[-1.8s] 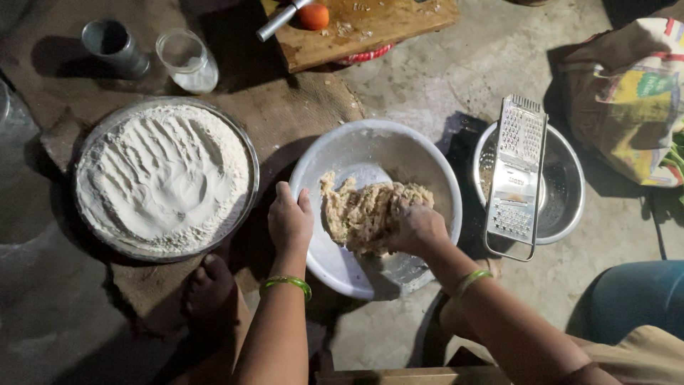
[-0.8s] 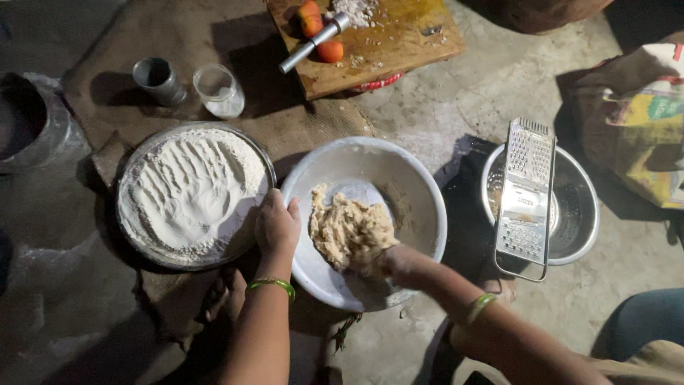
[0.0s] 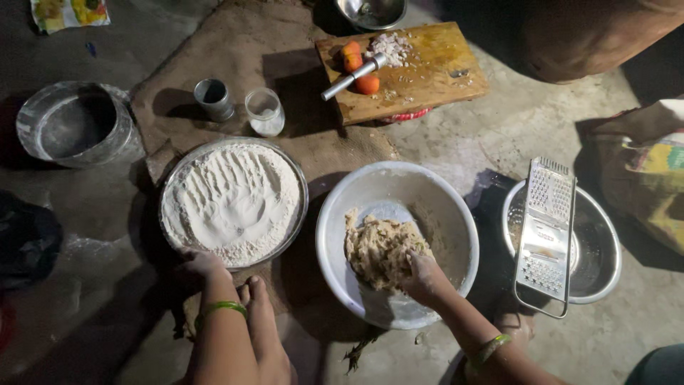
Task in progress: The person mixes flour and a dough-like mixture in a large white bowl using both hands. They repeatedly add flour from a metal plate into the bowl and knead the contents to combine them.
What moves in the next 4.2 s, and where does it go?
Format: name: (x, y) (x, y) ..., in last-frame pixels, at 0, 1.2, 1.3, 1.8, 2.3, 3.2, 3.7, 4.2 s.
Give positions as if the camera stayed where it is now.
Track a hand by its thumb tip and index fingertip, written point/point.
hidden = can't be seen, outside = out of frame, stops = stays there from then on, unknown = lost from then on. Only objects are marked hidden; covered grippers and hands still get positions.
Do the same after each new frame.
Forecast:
round metal plate of flour: (234, 203) (320, 208) (327, 207) (337, 197) (342, 197) (340, 193) (346, 201) (343, 195)
lump of dough: (385, 252) (400, 261) (401, 261) (403, 258) (412, 244) (401, 252) (403, 171) (388, 240)
left hand: (210, 265)/(197, 253) (250, 206)/(250, 213) (259, 201)/(258, 213) (270, 193)/(269, 209) (275, 189)/(270, 211) (273, 188)/(274, 206) (278, 192)/(278, 209) (274, 194)/(278, 199)
right hand: (400, 273)/(402, 255) (415, 257)/(416, 245) (416, 258)/(413, 249) (415, 259)/(415, 255) (419, 239)/(423, 226) (401, 262)/(398, 253) (389, 205)/(389, 172) (385, 244)/(389, 249)

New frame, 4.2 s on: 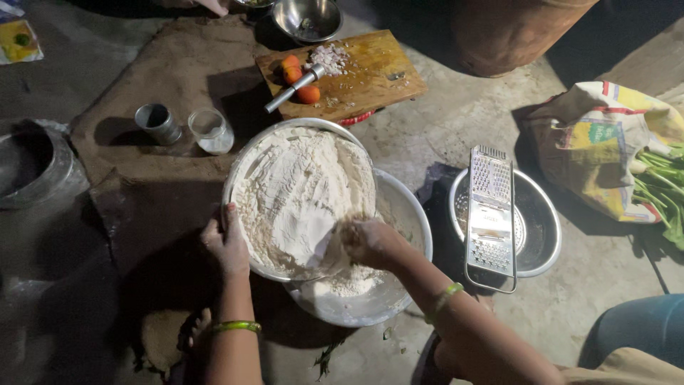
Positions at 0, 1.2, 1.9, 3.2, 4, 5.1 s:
round metal plate of flour: (300, 200) (304, 189) (302, 189) (281, 205) (201, 244) (272, 218)
lump of dough: (349, 237) (357, 227) (357, 231) (380, 242) (379, 249) (380, 232)
left hand: (230, 207)/(238, 213) (237, 204)/(242, 214) (239, 201)/(245, 219) (209, 243)/(238, 251) (153, 304)/(184, 287) (196, 243)/(202, 246)
right hand: (346, 242)/(352, 246) (346, 243)/(349, 219) (335, 251)/(343, 216) (377, 249)/(381, 238) (367, 276)/(381, 239) (378, 244)/(379, 219)

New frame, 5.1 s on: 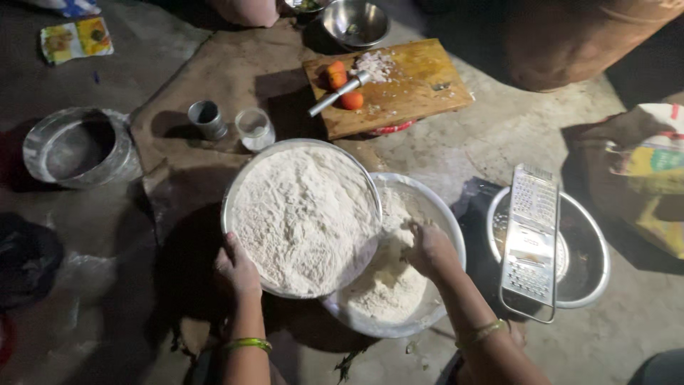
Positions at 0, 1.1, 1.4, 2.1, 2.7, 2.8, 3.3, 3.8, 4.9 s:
round metal plate of flour: (302, 218) (325, 201) (276, 212) (208, 250) (213, 242) stops
lump of dough: (408, 242) (389, 255) (415, 250) (390, 240) (361, 253) (367, 249) (368, 236) (382, 259) (381, 258)
left hand: (231, 235)/(236, 239) (268, 225)/(275, 238) (212, 254)/(228, 258) (167, 301)/(181, 317) (236, 243)/(219, 243) (289, 229)/(275, 225) (315, 224)/(310, 221) stops
right hand: (405, 254)/(408, 229) (381, 265)/(387, 241) (400, 269)/(419, 234) (388, 234)/(389, 235) (371, 268)/(364, 251) (370, 273)/(352, 251) (349, 246)/(350, 249) (382, 276)/(384, 271) (374, 265)/(379, 276)

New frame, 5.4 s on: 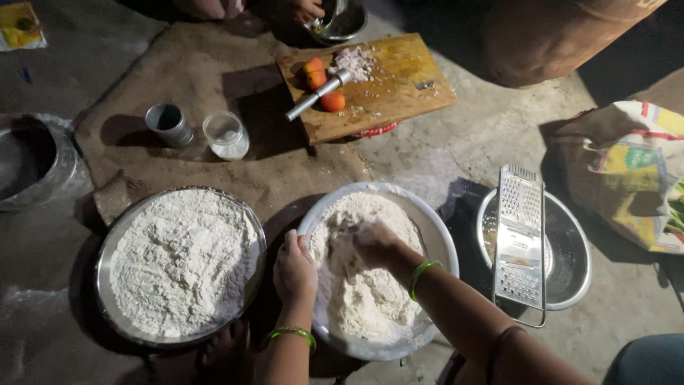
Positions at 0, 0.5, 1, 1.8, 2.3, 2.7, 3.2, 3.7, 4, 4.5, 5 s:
lump of dough: (360, 241) (364, 263) (354, 259) (371, 277) (361, 259) (352, 254) (356, 248) (363, 265) (369, 281) (350, 258) (370, 281)
right hand: (362, 250)/(361, 244) (376, 279)/(374, 273) (342, 281)/(354, 279) (390, 303)/(384, 296) (370, 270)/(378, 270) (368, 253)/(363, 263) (360, 278)/(361, 259) (366, 297)/(367, 284) (375, 320)/(376, 313) (348, 260)/(351, 264) (384, 282)/(380, 280)

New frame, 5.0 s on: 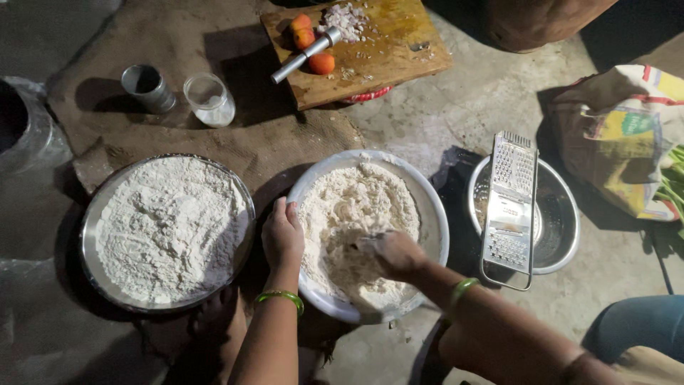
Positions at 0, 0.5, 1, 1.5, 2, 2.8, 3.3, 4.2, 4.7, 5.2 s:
lump of dough: (360, 248) (362, 241) (344, 235) (356, 248) (339, 225) (360, 235) (370, 248) (360, 245) (367, 231) (355, 208)
left hand: (292, 204)/(287, 199) (291, 203)/(285, 199) (288, 203)/(285, 200) (288, 230)/(288, 231) (286, 230)/(285, 231) (297, 205)/(294, 210) (292, 225)/(289, 232) stops
right hand: (374, 248)/(370, 247) (372, 256)/(381, 250) (354, 229)/(353, 235) (342, 287)/(340, 259) (333, 230)/(339, 235) (380, 249)/(363, 226) (382, 258)/(383, 255) (365, 258)/(362, 251) (380, 236)/(378, 243) (370, 228)/(367, 215)

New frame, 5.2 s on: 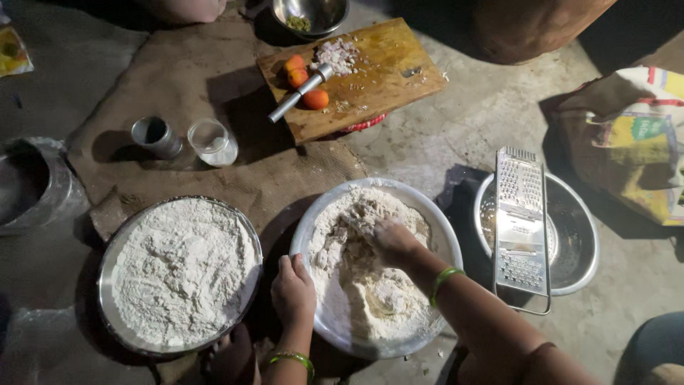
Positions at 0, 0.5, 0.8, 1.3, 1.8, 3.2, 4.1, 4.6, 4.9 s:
lump of dough: (363, 233) (352, 249) (358, 266) (368, 264) (355, 250) (365, 266) (359, 255) (353, 244) (381, 265)
left hand: (297, 255)/(294, 264) (300, 252)/(296, 259) (302, 250)/(297, 258) (305, 251)/(301, 259) (305, 251)/(300, 259) (311, 264)/(304, 268) (310, 246)/(305, 255) stops
right hand: (380, 252)/(377, 240) (369, 241)/(369, 243) (384, 265)/(384, 265) (390, 296)/(391, 284) (376, 239)/(378, 246) (383, 258)/(388, 263) (349, 287)/(364, 279) (359, 235)/(362, 236) (396, 265)/(393, 252)

